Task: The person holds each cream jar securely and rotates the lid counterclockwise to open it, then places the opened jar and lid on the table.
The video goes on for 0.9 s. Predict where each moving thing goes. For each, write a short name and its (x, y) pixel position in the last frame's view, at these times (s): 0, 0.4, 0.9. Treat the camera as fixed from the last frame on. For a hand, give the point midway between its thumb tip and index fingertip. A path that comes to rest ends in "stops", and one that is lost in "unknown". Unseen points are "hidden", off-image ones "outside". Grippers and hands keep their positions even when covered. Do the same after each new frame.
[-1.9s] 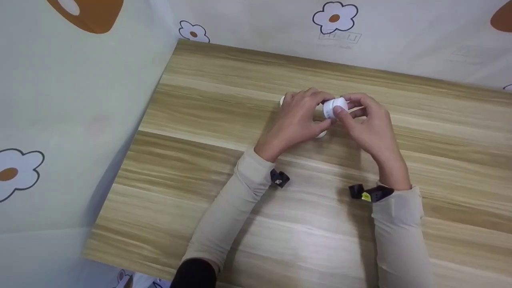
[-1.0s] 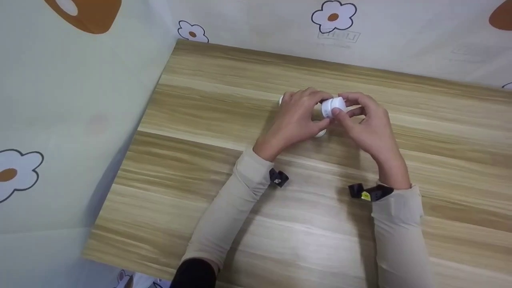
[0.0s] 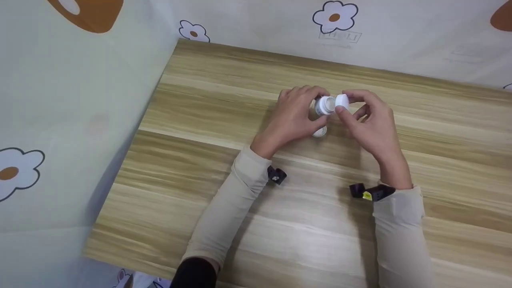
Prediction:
small white cream jar: (324, 106) (316, 103) (294, 108)
round white jar lid: (342, 102) (340, 104) (332, 113)
left hand: (324, 110) (315, 107) (294, 111)
right hand: (335, 104) (336, 108) (329, 114)

